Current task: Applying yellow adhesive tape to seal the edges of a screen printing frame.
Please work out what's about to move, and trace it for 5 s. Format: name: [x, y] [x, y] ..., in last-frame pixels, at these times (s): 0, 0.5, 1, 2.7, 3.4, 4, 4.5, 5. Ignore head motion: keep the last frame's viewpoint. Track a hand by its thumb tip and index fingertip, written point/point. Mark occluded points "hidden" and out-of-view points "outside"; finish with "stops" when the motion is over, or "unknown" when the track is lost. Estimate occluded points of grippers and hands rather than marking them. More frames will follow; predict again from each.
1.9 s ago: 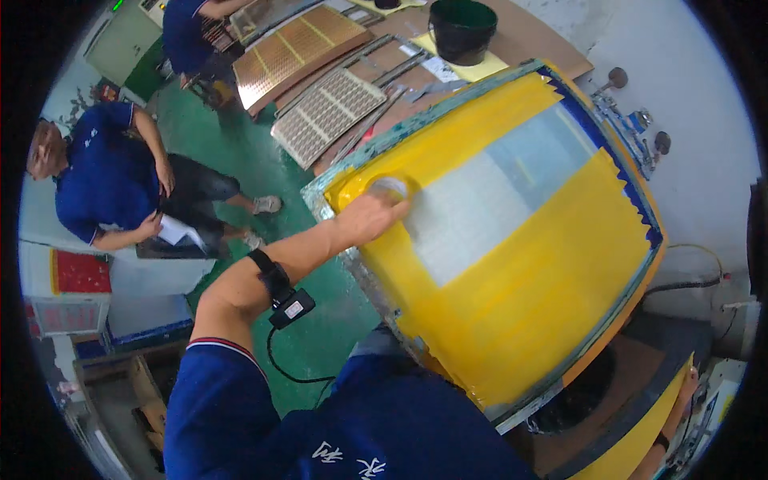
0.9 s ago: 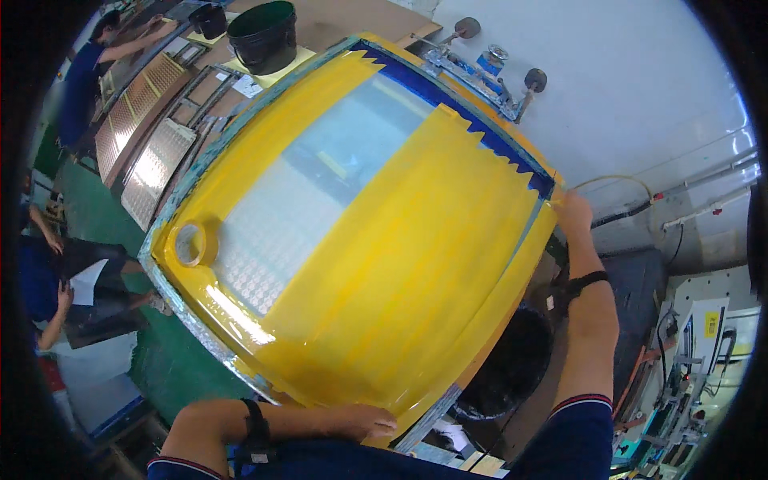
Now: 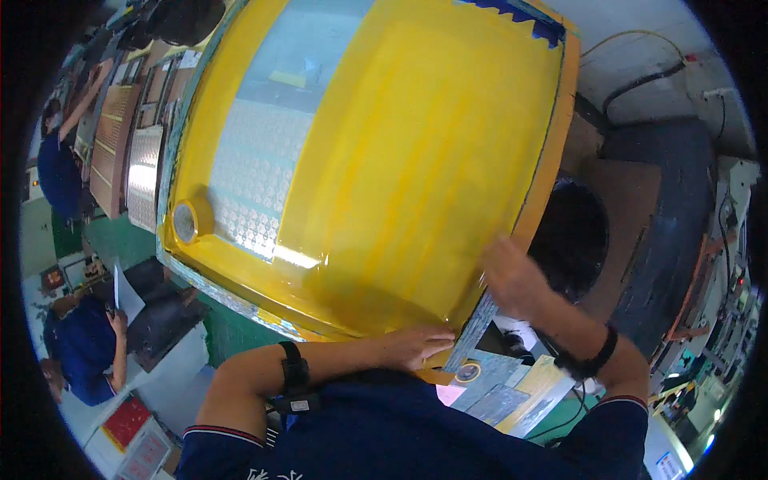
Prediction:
roll of yellow tape: [191, 221] [191, 221] [194, 218] [123, 206] [182, 215] stops
strip of yellow tape: hidden hidden hidden [658, 343] [658, 195] [507, 212] [501, 202] [493, 201]
left hand: [428, 361]/[453, 342] [355, 318]/[367, 296] [215, 235]/[219, 221] [154, 238]/[144, 236] outside [408, 362]/[419, 354] [412, 362]/[424, 353] [417, 367]/[425, 354]
right hand: [492, 282]/[489, 261] [438, 372]/[434, 356] [445, 360]/[435, 348] [709, 286]/[711, 277] [691, 126]/[693, 121] [550, 61]/[560, 48] [536, 61]/[547, 47] [459, 278]/[481, 217]

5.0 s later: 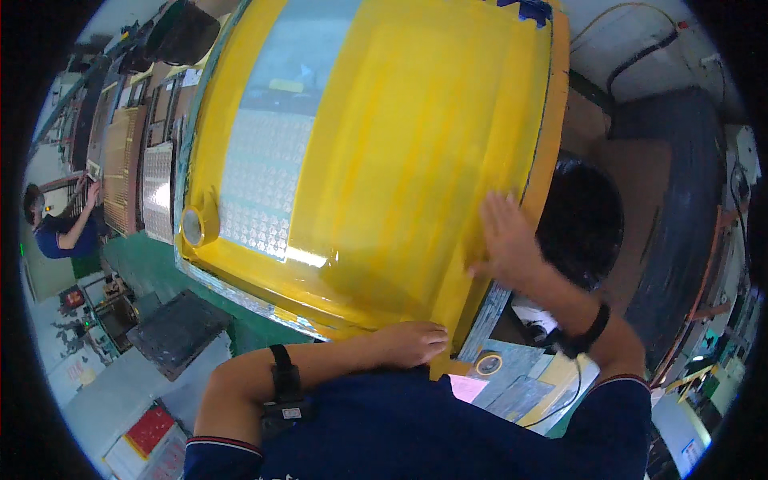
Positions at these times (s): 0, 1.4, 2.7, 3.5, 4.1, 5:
roll of yellow tape: [199, 226] [250, 273] [237, 271] [218, 285] [220, 279] [145, 244]
strip of yellow tape: [498, 186] [494, 208] hidden hidden hidden hidden
left hand: [434, 359]/[442, 345] [253, 285]/[261, 265] [248, 282]/[260, 260] [234, 290]/[242, 277] [238, 296]/[243, 277] [152, 260]/[162, 220]
right hand: [471, 266]/[489, 204] [422, 353]/[435, 335] [260, 262]/[261, 260] [241, 288]/[242, 285] [244, 283]/[254, 273] [556, 256]/[554, 256]

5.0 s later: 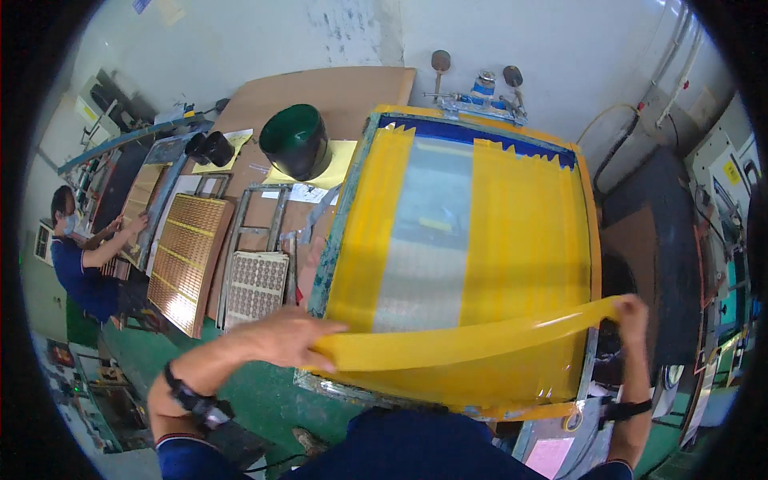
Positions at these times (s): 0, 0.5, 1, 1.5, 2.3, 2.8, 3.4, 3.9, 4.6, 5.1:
roll of yellow tape: [319, 353] [194, 392] [352, 355] [350, 357] [350, 357] [350, 357] [350, 357] [347, 362] [397, 357] [246, 344]
strip of yellow tape: [474, 343] [652, 384] [625, 358] [596, 337] [464, 224] [466, 222] [461, 225] stops
strip of yellow tape: hidden hidden hidden hidden hidden hidden hidden hidden [435, 347] [574, 413]
left hand: [331, 370]/[341, 330] outside [342, 378]/[353, 370] [438, 395]/[457, 356] [361, 222]/[350, 212] [423, 258]/[430, 231] [374, 210]/[360, 202] [334, 385]/[350, 375] [393, 378]/[390, 356] [267, 430]/[269, 417]
right hand: [618, 304]/[617, 305] [700, 313]/[699, 306] [671, 286]/[665, 285] [653, 275]/[653, 270] [578, 254]/[586, 254] [486, 274]/[492, 243] [558, 258]/[573, 236] [423, 346]/[411, 324] [462, 341]/[467, 336] [684, 324]/[684, 318]

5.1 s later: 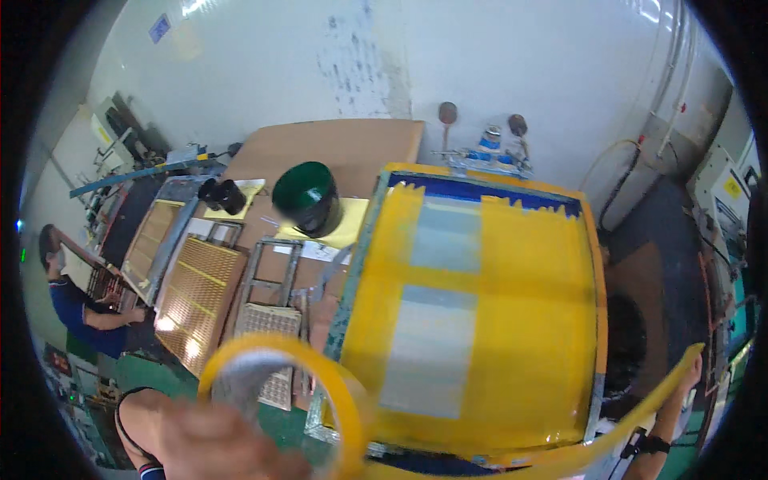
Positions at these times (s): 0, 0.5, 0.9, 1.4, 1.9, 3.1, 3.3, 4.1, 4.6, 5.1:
roll of yellow tape: [283, 408] [350, 340] [350, 399] [350, 399] [350, 399] [355, 398] [358, 397] [310, 335] [318, 461] [362, 396]
strip of yellow tape: [576, 456] [641, 413] [625, 384] [478, 256] [473, 267] [471, 264] [471, 264] hidden hidden hidden
strip of yellow tape: hidden hidden hidden hidden hidden hidden hidden [512, 366] [650, 451] [642, 387]
left hand: [299, 477]/[305, 467] [344, 395]/[355, 383] [357, 414]/[361, 396] [381, 243]/[374, 239] [375, 265]/[365, 252] [351, 418]/[358, 408] [347, 417]/[354, 407] [342, 371]/[350, 335] outside [357, 419]/[368, 411]
right hand: [692, 353]/[692, 347] [676, 340]/[676, 335] [662, 309]/[660, 303] [622, 287]/[623, 288] [581, 290]/[586, 289] [467, 370]/[466, 343] [402, 416]/[389, 391] [651, 339]/[652, 344] [691, 389]/[690, 381] [680, 332]/[677, 325]

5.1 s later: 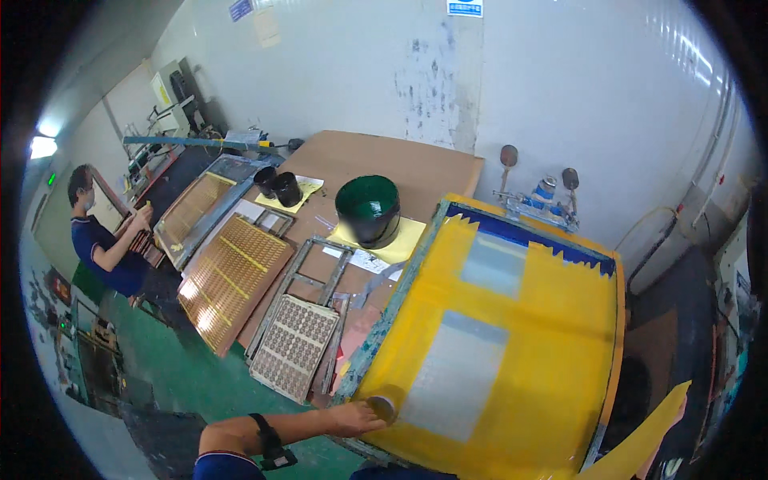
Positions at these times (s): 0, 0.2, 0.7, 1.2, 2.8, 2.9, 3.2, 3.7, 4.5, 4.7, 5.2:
roll of yellow tape: [382, 407] [377, 409] [367, 416] [367, 416] [381, 410] [380, 408] [384, 405] [378, 412] [384, 410] [378, 411] [406, 399]
strip of yellow tape: [636, 444] [639, 435] [522, 297] [512, 297] hidden hidden hidden hidden hidden hidden hidden
left hand: [371, 427]/[385, 421] [412, 432]/[426, 405] [428, 258]/[419, 249] [426, 274]/[420, 260] [368, 431]/[375, 426] [370, 432]/[376, 427] [376, 431]/[380, 426] [371, 437]/[379, 431] [378, 434]/[385, 427] [372, 436]/[382, 430] [396, 419]/[399, 405]
right hand: [681, 395]/[680, 389] [682, 383]/[680, 378] [628, 337]/[630, 341] [597, 330]/[606, 331] [484, 425]/[491, 404] [485, 424]/[493, 404] [501, 421]/[504, 404] [484, 431]/[499, 403] [441, 441]/[443, 414] [441, 436]/[445, 410] [429, 423]/[436, 380]

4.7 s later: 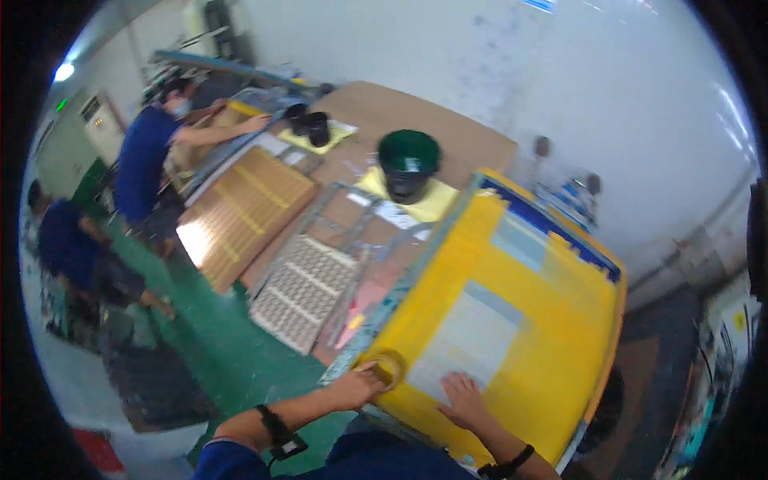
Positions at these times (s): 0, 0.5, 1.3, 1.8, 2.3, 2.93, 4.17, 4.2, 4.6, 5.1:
roll of yellow tape: [383, 371] [426, 361] [444, 391] [460, 377] [468, 401] [394, 371] [391, 358] stops
strip of yellow tape: hidden hidden hidden hidden [508, 394] [519, 385] [611, 427] [614, 425] [566, 288] [551, 246]
left hand: [373, 397]/[384, 392] [419, 381]/[423, 367] [452, 399]/[458, 392] [467, 385]/[468, 376] [479, 421]/[487, 394] [411, 396]/[427, 366] [398, 374]/[415, 362] [406, 373]/[426, 357] [547, 219]/[543, 210] [476, 196]/[466, 188]
right hand: [440, 406]/[448, 379] [450, 389]/[465, 345] [470, 389]/[467, 380] [491, 381]/[495, 374] [523, 382]/[527, 382] [592, 386]/[591, 385] [656, 376]/[660, 375] [659, 374]/[663, 373] [653, 361]/[653, 360] [628, 307]/[634, 312]

